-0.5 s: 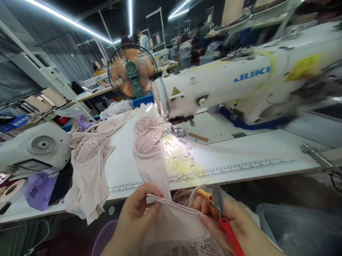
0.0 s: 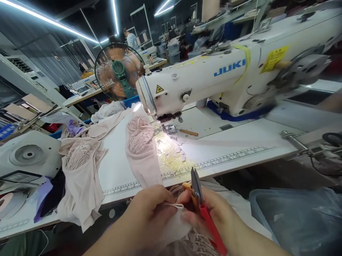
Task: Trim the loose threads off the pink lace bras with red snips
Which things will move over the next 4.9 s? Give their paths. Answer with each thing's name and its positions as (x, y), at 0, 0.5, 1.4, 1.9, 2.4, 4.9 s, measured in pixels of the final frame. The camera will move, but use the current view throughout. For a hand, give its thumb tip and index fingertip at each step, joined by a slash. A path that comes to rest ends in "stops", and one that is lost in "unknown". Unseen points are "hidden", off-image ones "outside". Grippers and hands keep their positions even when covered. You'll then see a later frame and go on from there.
red and orange handled scissors: (202, 207) (184, 217) (174, 203) (182, 205) (253, 205) (235, 198)
pink lace bra: (176, 232) (156, 231) (155, 228) (154, 224) (195, 219) (189, 215)
left hand: (174, 205)/(176, 212) (163, 197)/(158, 202) (154, 195)/(156, 200) (154, 196)/(150, 198) (192, 191)/(181, 194) (192, 192)/(192, 199)
right hand: (180, 213)/(183, 208) (169, 218)/(166, 208) (153, 207)/(164, 206) (162, 209)/(169, 208) (206, 209)/(215, 211) (223, 208)/(248, 218)

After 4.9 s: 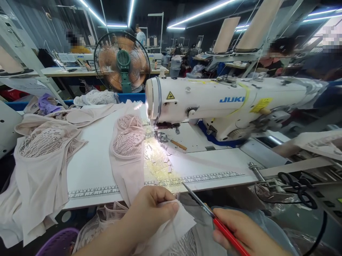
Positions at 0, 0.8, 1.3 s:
red and orange handled scissors: (215, 218) (191, 222) (182, 206)
pink lace bra: (172, 233) (168, 234) (161, 240)
left hand: (179, 208)/(177, 215) (168, 201)/(162, 205) (167, 200)/(166, 207)
right hand: (205, 228)/(223, 240) (194, 245)/(199, 235) (171, 209)/(175, 212)

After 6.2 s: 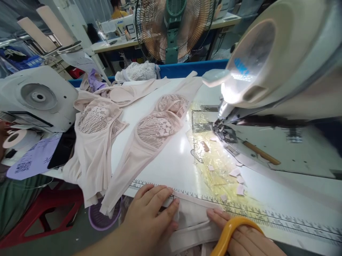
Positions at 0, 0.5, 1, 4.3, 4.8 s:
pink lace bra: (190, 228) (193, 226) (215, 253) outside outside
left hand: (174, 217)/(178, 204) (174, 204)/(180, 204) (195, 214)/(197, 223) outside unknown

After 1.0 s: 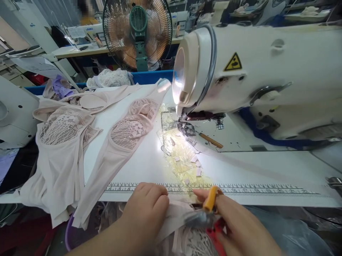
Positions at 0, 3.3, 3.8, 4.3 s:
red and orange handled scissors: (211, 217) outside outside outside
pink lace bra: (179, 229) outside outside outside
left hand: (163, 201)/(166, 209) (177, 253)/(174, 249) unknown
right hand: (210, 215)/(198, 206) outside outside outside

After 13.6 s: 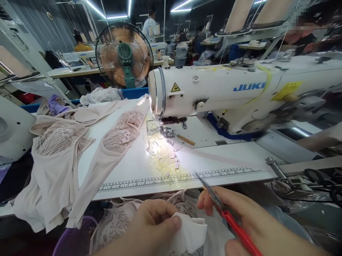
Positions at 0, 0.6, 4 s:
red and orange handled scissors: (224, 212) (180, 203) hidden
pink lace bra: (186, 235) (162, 225) (149, 196)
left hand: (184, 217)/(182, 224) (143, 220)/(152, 212) (130, 202)/(138, 192)
right hand: (205, 252)/(204, 216) (174, 207)/(178, 210) unknown

